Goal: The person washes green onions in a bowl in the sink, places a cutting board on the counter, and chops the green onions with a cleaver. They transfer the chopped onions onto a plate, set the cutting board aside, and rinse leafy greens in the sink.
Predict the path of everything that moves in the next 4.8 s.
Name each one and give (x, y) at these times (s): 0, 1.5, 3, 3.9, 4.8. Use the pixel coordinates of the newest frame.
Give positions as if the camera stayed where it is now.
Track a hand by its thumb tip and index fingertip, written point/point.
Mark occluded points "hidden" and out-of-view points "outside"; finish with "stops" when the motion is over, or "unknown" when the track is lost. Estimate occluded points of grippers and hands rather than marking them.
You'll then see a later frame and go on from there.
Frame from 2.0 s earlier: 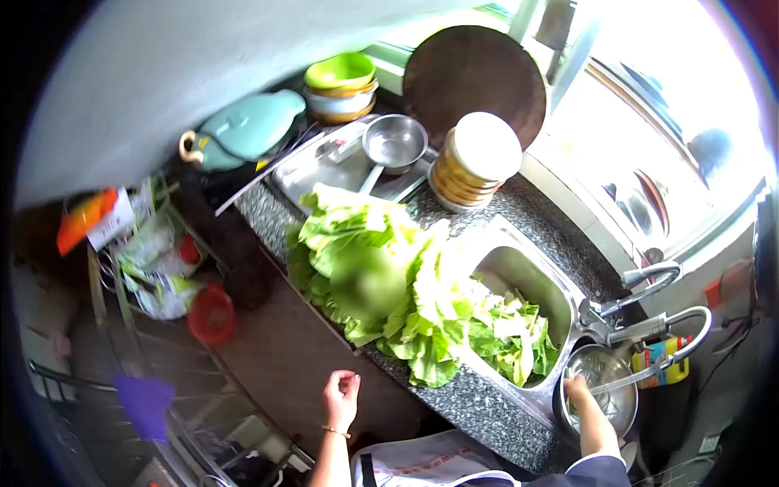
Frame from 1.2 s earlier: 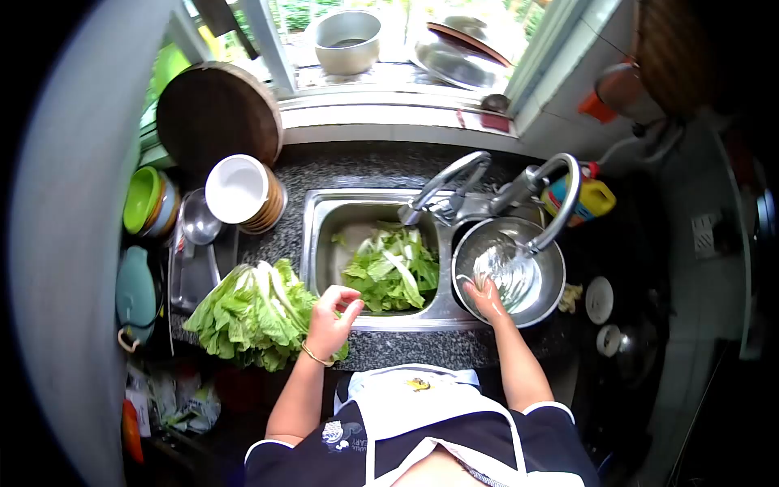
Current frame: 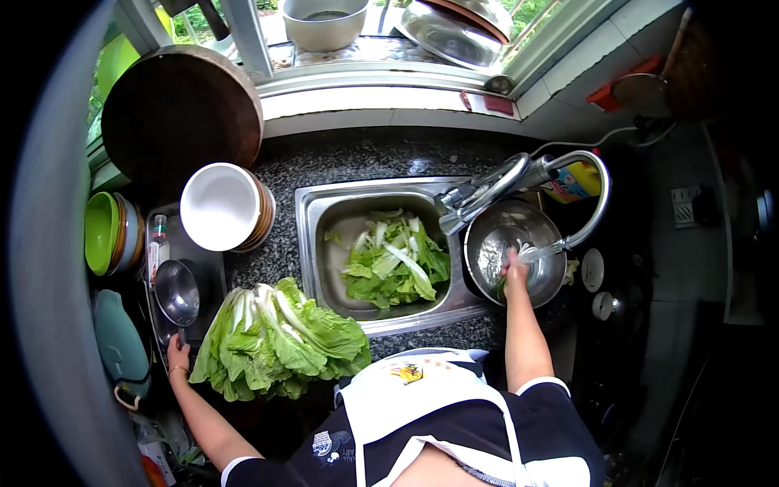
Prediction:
bunch of green onions: (514, 268) (535, 227) hidden (498, 252) (516, 260)
stack of white and brown bowls: (226, 208) (224, 206) (183, 213) (175, 228) (175, 228)
left hand: (187, 345)/(180, 332) (235, 226)/(231, 225) (141, 209)/(171, 193) (103, 259)/(110, 245) (447, 302)/(446, 298)
right hand: (512, 247)/(508, 258) (542, 204)/(538, 205) (208, 204)/(223, 179) (352, 247)/(349, 245) (477, 248)/(488, 233)

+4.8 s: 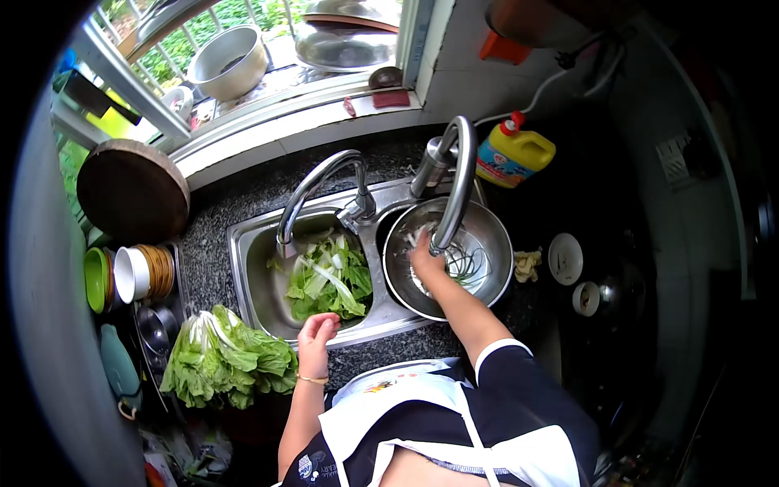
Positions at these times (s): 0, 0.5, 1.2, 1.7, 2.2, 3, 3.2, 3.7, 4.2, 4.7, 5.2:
bunch of green onions: (453, 263) (441, 257) (460, 263) (476, 261) (432, 250) (457, 278) (431, 295) (440, 294) (455, 291) (506, 318) (513, 279)
large stainless steel bowl: (448, 258) (448, 258) (448, 258) (448, 258) (448, 258) (402, 289) (371, 305) (246, 286) (215, 267) (213, 274) (357, 337)
left hand: (330, 320)/(333, 316) (374, 304)/(377, 301) (448, 287)/(447, 264) (397, 252)/(396, 244) (398, 295)/(390, 299) (359, 333)/(348, 311) (327, 353)/(322, 331) (231, 346)/(205, 320) (195, 326)/(175, 311) (204, 339)/(176, 323) (311, 383)/(320, 374)
right hand: (409, 257)/(422, 238) (402, 263)/(403, 248) (455, 251)/(456, 261) (498, 247)/(502, 263) (412, 262)/(416, 252) (464, 263)/(462, 269) (445, 273)/(439, 283) (471, 270)/(451, 281) (476, 272)/(460, 280) (520, 304)/(512, 305) (509, 262)/(509, 267)

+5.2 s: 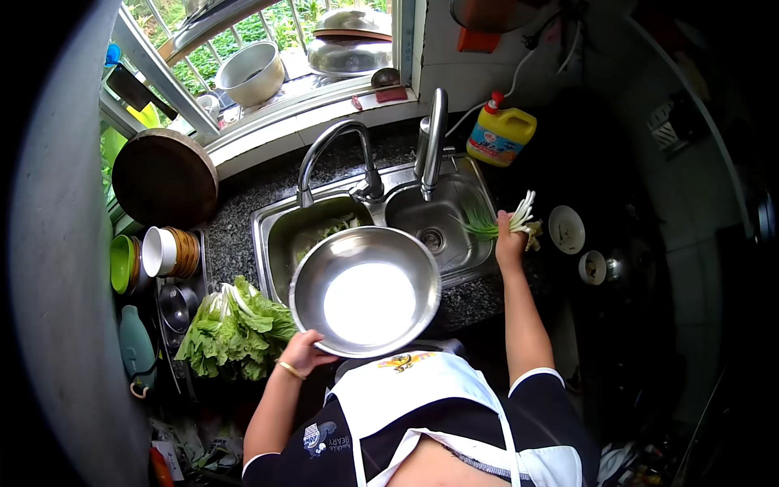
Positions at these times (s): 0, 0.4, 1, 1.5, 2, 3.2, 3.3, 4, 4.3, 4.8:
bunch of green onions: (504, 225) (540, 213) (522, 229) (435, 247) (226, 244) (181, 271) (173, 269) (187, 259) (198, 265) (199, 213)
large stainless steel bowl: (365, 291) (436, 238) (445, 229) stops
round wooden cutting board: (164, 180) (164, 180) (164, 180) (164, 180) (164, 180) (169, 213) (174, 221) (244, 208) (265, 224) (283, 232)
left hand: (320, 336)/(331, 331) (413, 279)/(412, 269) (422, 262)/(395, 255) (441, 257)/(439, 220) (247, 245)/(252, 232) (180, 251)/(170, 247) (173, 249)/(161, 246) (189, 247)/(185, 232) (197, 252)/(196, 239) (213, 209)/(211, 208)
right hand: (500, 213)/(501, 220) (547, 204)/(546, 207) (524, 218)/(527, 222) (439, 279)/(437, 245) (392, 269)/(391, 252) (193, 221)/(179, 187) (201, 232)/(185, 203) (260, 240)/(276, 217) (298, 244)/(311, 228) (331, 245)/(338, 235)

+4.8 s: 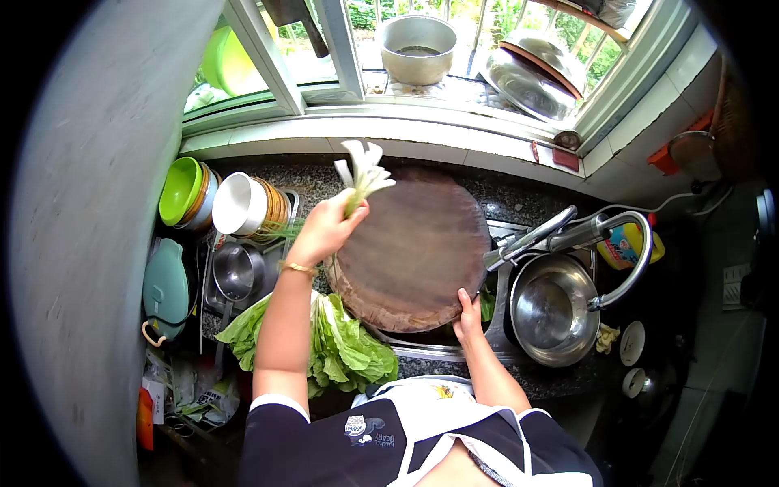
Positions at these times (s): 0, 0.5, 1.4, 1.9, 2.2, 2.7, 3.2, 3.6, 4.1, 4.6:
bunch of green onions: (341, 205) (344, 187) (371, 232) stops
cleaver: (293, 15) (293, 15) outside (267, 25) outside outside outside outside outside outside
left hand: (367, 212)/(361, 207) (387, 189)/(368, 178) (334, 44)/(313, 45) (293, 48)/(294, 55) (258, 28)/(253, 24) (267, 1)/outside outside outside outside (266, 14)/(299, 1)
right hand: (461, 290)/(466, 279) (469, 286)/(461, 281) (460, 290)/(469, 286) (438, 310)/(442, 303) (430, 302)/(433, 298) (433, 314)/(435, 311) (439, 316)/(440, 314) (447, 318)/(448, 317) (439, 317)/(441, 315) (441, 321)/(442, 319)

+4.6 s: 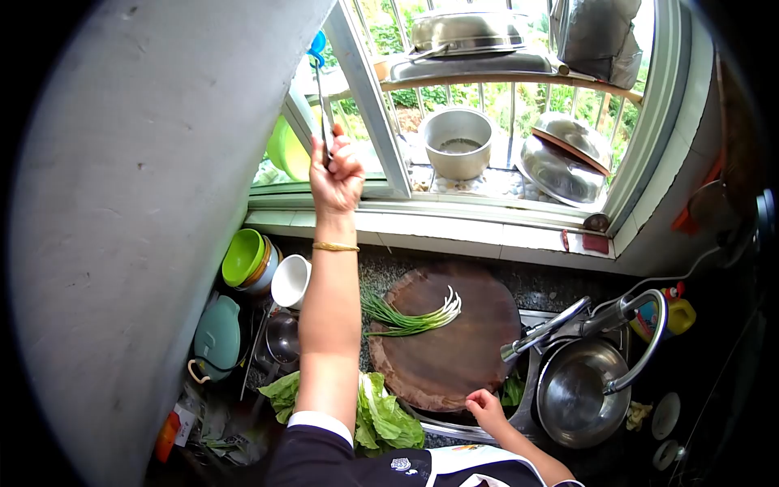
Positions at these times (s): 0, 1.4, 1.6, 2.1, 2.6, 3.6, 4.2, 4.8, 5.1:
bunch of green onions: (414, 321) (404, 323) (405, 323) (412, 311) (431, 318) (425, 335) stops
cleaver: (324, 110) (419, 320) (412, 315) (467, 330) (495, 338) (466, 327) (461, 312) (454, 308) (454, 328)
left hand: (314, 134)/(339, 125) (412, 332)/(406, 324) (408, 325)/(407, 326) (406, 308)/(397, 303) (461, 326)/(457, 303) (459, 332)/(456, 321) (454, 332)/(457, 324) (451, 329)/(453, 325) (447, 334)/(446, 332)
right hand: (467, 403)/(468, 401) (443, 361)/(431, 328) (438, 360)/(424, 328) (475, 368)/(485, 336) (497, 370)/(513, 342) (489, 372)/(478, 341) (482, 355)/(472, 323) (474, 353)/(468, 322) (479, 376)/(467, 341)

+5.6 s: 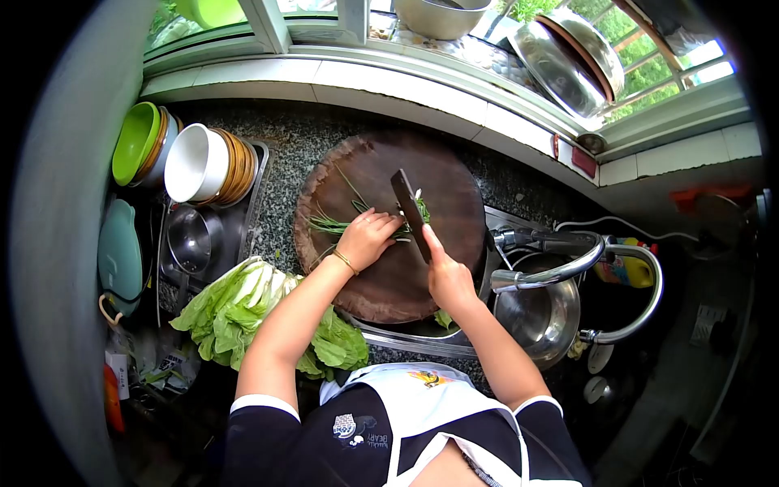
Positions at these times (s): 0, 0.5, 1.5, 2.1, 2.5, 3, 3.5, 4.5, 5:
bunch of green onions: (371, 224) (371, 231) (369, 231) (374, 234) (381, 231) (385, 232) (387, 230) (394, 227) (397, 225)
cleaver: (410, 207) (392, 214) (407, 235) (391, 219) (378, 234) (383, 247) (379, 233) (383, 251) (375, 229)
left hand: (392, 238)/(398, 222) (388, 243)/(391, 239) (378, 240)/(379, 236) (375, 255)/(378, 242) (370, 251)/(368, 250) (364, 252)/(368, 249) (358, 253)/(365, 251) (369, 250)/(362, 243) (361, 268)/(360, 250)
right hand: (435, 266)/(428, 226) (422, 278)/(409, 239) (430, 292)/(430, 249) (417, 272)/(410, 231) (414, 298)/(397, 258) (421, 302)/(404, 260) (411, 289)/(400, 245) (419, 304)/(404, 261) (410, 276)/(397, 236)

